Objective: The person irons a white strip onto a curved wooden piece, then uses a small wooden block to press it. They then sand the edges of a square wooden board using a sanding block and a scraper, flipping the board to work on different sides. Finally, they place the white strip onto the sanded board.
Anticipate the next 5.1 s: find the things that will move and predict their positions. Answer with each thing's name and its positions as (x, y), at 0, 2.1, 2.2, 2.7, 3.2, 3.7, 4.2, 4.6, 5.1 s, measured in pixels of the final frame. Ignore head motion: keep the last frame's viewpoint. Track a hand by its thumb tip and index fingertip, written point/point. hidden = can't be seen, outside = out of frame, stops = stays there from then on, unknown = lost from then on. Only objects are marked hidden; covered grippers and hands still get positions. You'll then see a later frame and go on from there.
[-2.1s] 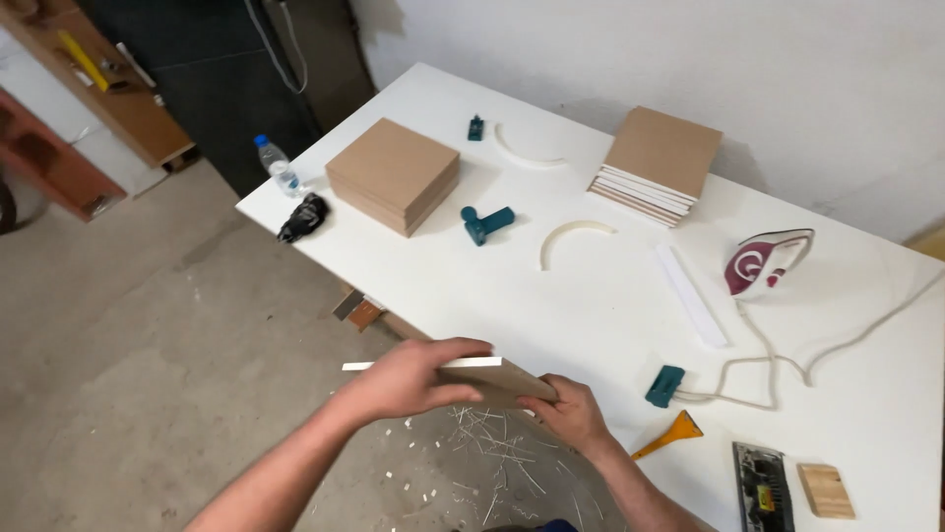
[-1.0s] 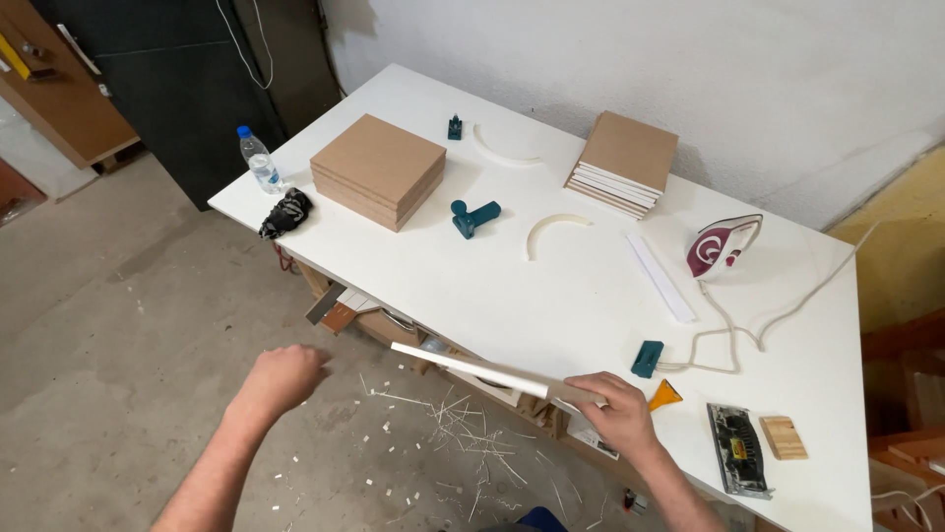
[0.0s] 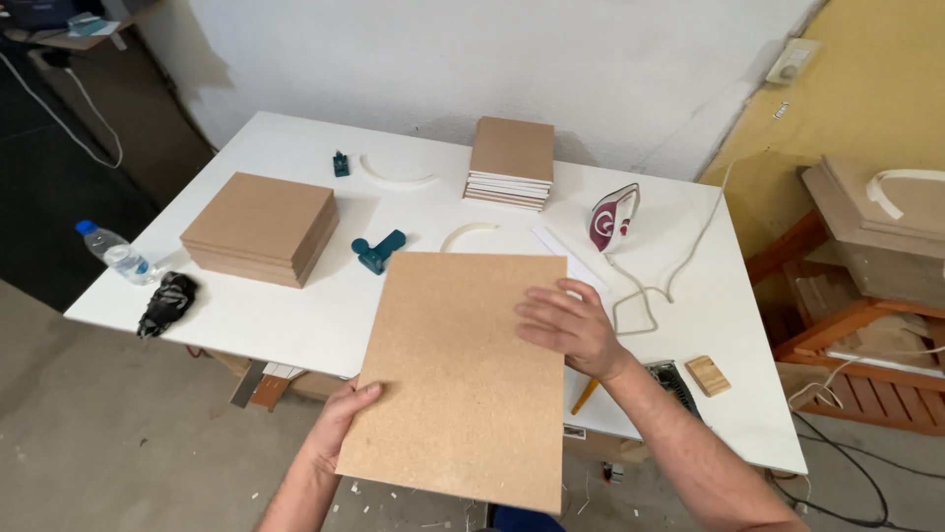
square wooden board with white edge: (464, 377) (508, 150) stops
plain square wooden board: (258, 217) (258, 217) (258, 217) (258, 217) (252, 222) (238, 186) (297, 198) (472, 269) (512, 280)
right hand: (549, 326)/(523, 319) (521, 183)/(512, 181) (517, 189)/(513, 179) (474, 351)/(482, 363) (468, 342)/(477, 359) (468, 343)/(473, 359) (529, 393)/(547, 368) (557, 337)/(560, 326) (556, 283)/(555, 281)

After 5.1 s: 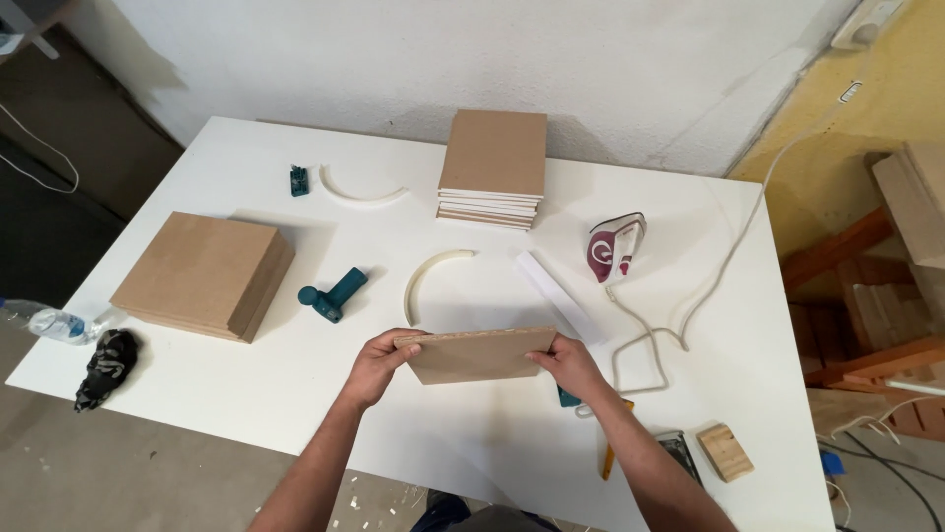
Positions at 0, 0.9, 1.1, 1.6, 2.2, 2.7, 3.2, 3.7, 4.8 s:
plain square wooden board: (475, 355) (459, 344) (452, 340) (446, 339) (447, 348) (445, 350) (452, 352) (462, 347) (465, 338)
white edge banding strip: (424, 267) (424, 267) (419, 260) (417, 259) (392, 242) (450, 319) (456, 323) (465, 312) (465, 314)
left hand: (420, 348)/(425, 333) (398, 295)/(394, 303) (398, 294)/(393, 302) (395, 300)/(395, 304) (370, 289)/(366, 287) (381, 346)/(396, 336) (381, 348)/(396, 337) (389, 336)/(401, 329) (382, 332)/(394, 323)
right hand: (532, 354)/(533, 347) (536, 339)/(539, 321) (531, 336)/(533, 315) (526, 335)/(530, 316) (521, 337)/(523, 319) (508, 330)/(513, 316) (515, 317)/(521, 319) (531, 297)/(534, 298) (540, 302)/(542, 303)

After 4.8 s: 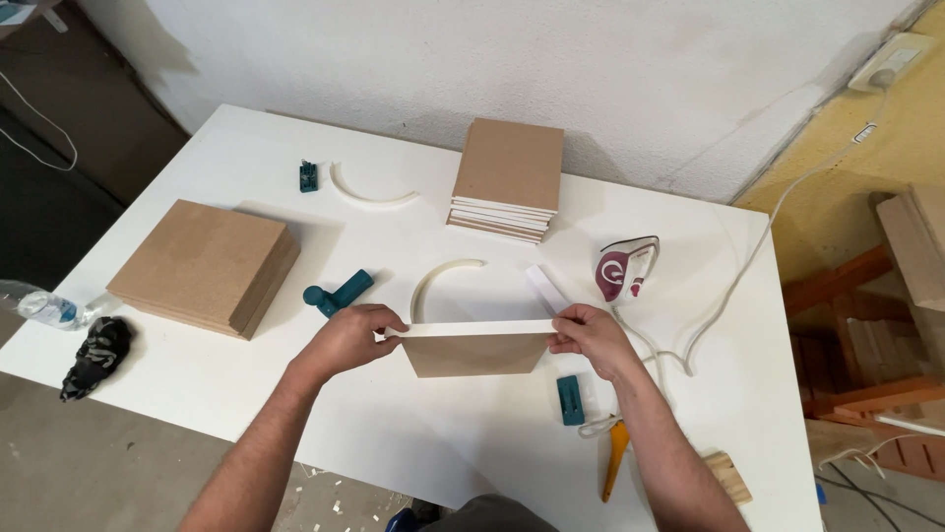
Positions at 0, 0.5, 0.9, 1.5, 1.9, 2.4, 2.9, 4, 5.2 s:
folded white paper strip: (548, 291) (548, 291) (548, 291) (548, 291) (548, 291) (548, 291) (534, 280) (495, 329) (468, 330)
left hand: (391, 342)/(403, 333) (392, 342)/(402, 337) (407, 341)/(409, 347) (413, 347)/(425, 338) (435, 362)/(439, 339) (437, 355)/(442, 331) (435, 360)/(437, 336) (445, 363)/(446, 329) (411, 347)/(420, 344)
right hand: (552, 322)/(553, 323) (552, 322)/(553, 323) (553, 322)/(552, 323) (553, 323)/(550, 324) (576, 311)/(569, 316) (565, 342)/(585, 312) (597, 278)/(587, 271) (521, 355)/(513, 331) (503, 341)/(492, 338)

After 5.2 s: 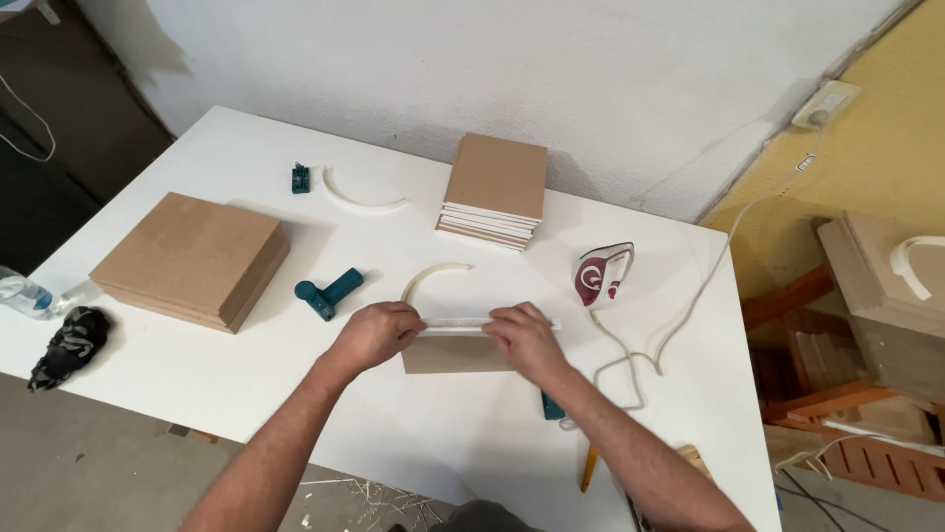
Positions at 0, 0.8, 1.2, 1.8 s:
right hand: (496, 333)/(486, 330) (526, 333)/(524, 324) (525, 333)/(524, 324) (605, 314)/(611, 308)

